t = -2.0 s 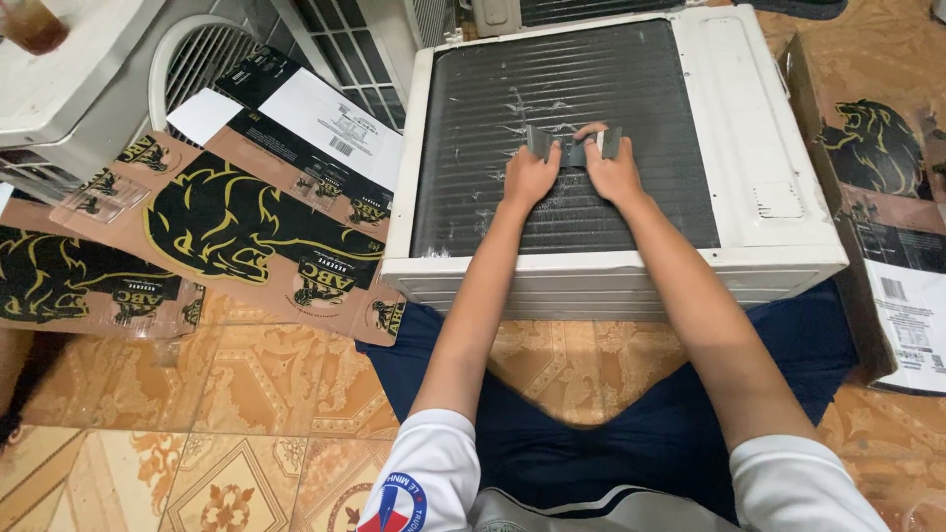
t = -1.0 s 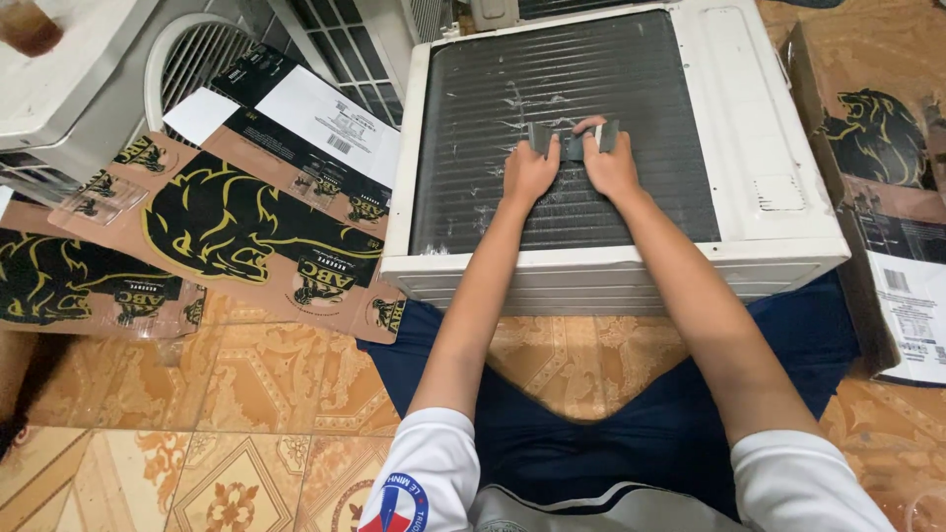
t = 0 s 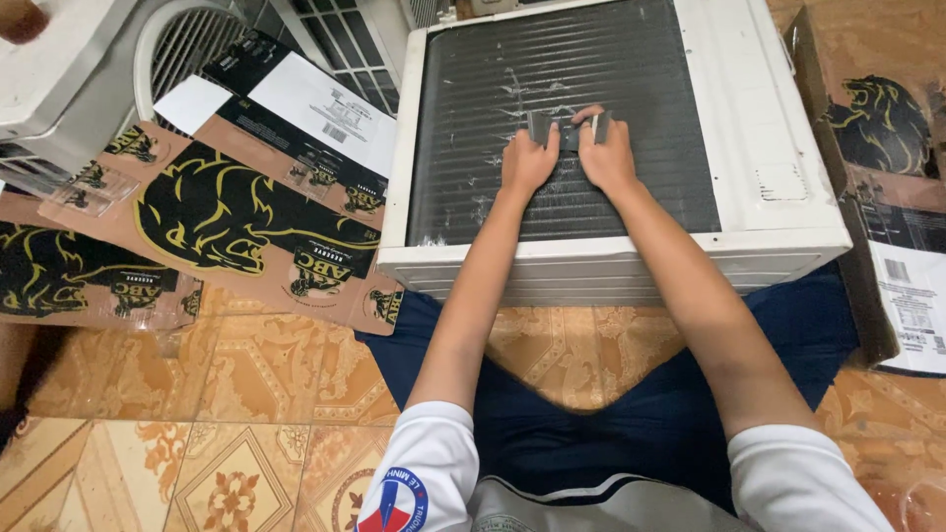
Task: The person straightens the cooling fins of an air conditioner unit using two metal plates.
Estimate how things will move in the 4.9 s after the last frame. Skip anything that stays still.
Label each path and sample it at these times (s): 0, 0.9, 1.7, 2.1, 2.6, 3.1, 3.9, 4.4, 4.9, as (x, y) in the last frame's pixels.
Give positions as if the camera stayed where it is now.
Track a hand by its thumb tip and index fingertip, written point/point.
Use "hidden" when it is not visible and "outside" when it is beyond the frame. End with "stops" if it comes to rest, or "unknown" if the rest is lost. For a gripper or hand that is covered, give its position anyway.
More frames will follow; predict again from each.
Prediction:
right hand: (589, 129)/(573, 127) (590, 127)/(577, 123) (592, 123)/(579, 117) (592, 127)/(579, 123) (593, 128)/(580, 125) (591, 116)/(584, 109) (591, 128)/(578, 125) stops

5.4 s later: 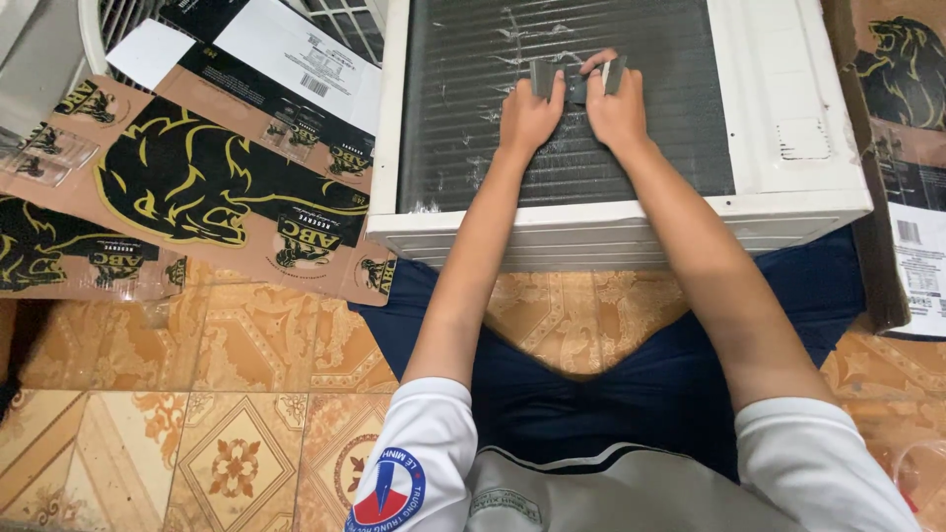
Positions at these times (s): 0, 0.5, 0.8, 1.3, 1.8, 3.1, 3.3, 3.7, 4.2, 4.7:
right hand: (599, 76)/(584, 73) (589, 74)/(577, 73) (592, 67)/(584, 63) (596, 72)/(584, 72) (595, 72)/(585, 71) (577, 82)/(575, 78) stops

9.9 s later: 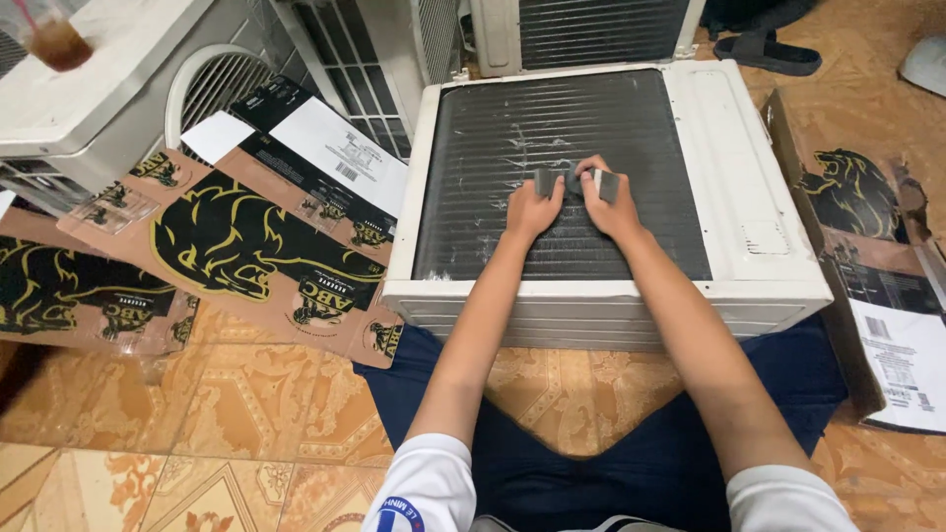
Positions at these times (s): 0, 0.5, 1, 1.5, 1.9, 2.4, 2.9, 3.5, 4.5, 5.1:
gray metal plate: (547, 182) (545, 183) (512, 168) (470, 177) (471, 179) (469, 179) (467, 181) (471, 181) (503, 188) (519, 170)
left hand: (559, 175)/(552, 203) (559, 173)/(549, 198) (539, 161)/(521, 184) (489, 174)/(475, 191) (489, 179)/(475, 194) (480, 173)/(477, 197) (486, 174)/(471, 189) (484, 180)/(480, 200) (519, 189)/(511, 192) (543, 167)/(525, 173)
right hand: (587, 177)/(574, 175) (585, 179)/(576, 178) (582, 180)/(573, 178) (579, 182)/(570, 180) (580, 183)/(571, 181) (578, 184)/(571, 182) (578, 183)/(570, 183) (580, 185)/(570, 183) (574, 185)/(561, 187) (561, 205)/(556, 187)

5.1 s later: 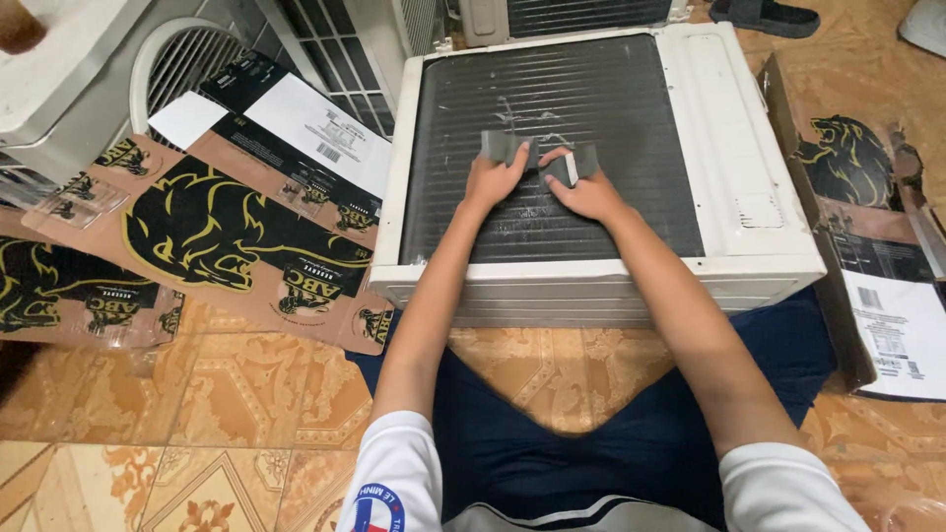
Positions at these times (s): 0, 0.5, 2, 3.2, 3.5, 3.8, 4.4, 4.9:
gray metal plate: (506, 148) (512, 157) (519, 167) (515, 161) (520, 165) stops
gray metal plate: (571, 167) (582, 159) (589, 162) (592, 162) (587, 161) stops
left hand: (530, 144)/(512, 150) (543, 158)/(516, 161) (531, 156)/(534, 159) (520, 149)/(532, 157) (523, 153)/(536, 163) (524, 152)/(537, 161) (524, 149)/(538, 156) (536, 159)/(539, 152)
right hand: (550, 184)/(544, 164) (551, 170)/(567, 151) (579, 152)/(569, 155) (589, 147)/(576, 157) (584, 148)/(569, 159) stops

